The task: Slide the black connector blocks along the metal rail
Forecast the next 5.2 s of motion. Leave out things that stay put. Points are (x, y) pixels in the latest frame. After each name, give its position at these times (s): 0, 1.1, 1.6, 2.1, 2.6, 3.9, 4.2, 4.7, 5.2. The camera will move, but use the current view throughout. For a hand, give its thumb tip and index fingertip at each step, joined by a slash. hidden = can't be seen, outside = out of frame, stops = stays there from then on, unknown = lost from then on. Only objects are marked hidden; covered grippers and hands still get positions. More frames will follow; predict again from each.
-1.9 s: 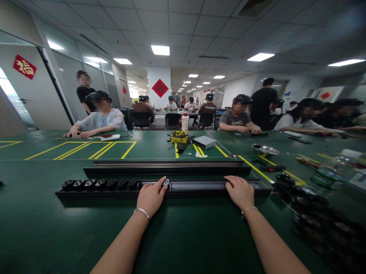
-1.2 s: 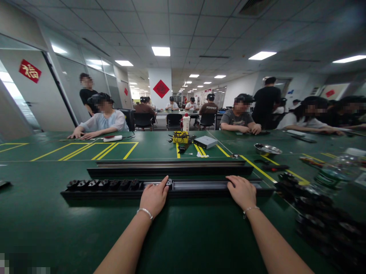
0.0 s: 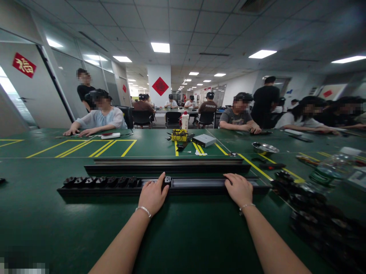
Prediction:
left hand: (167, 185)/(164, 173) (169, 187)/(166, 179) (170, 188)/(166, 179) (170, 189)/(165, 179) (170, 189)/(165, 179) (169, 191)/(167, 179) (168, 191)/(167, 179) (172, 192)/(167, 179) (171, 193)/(167, 179)

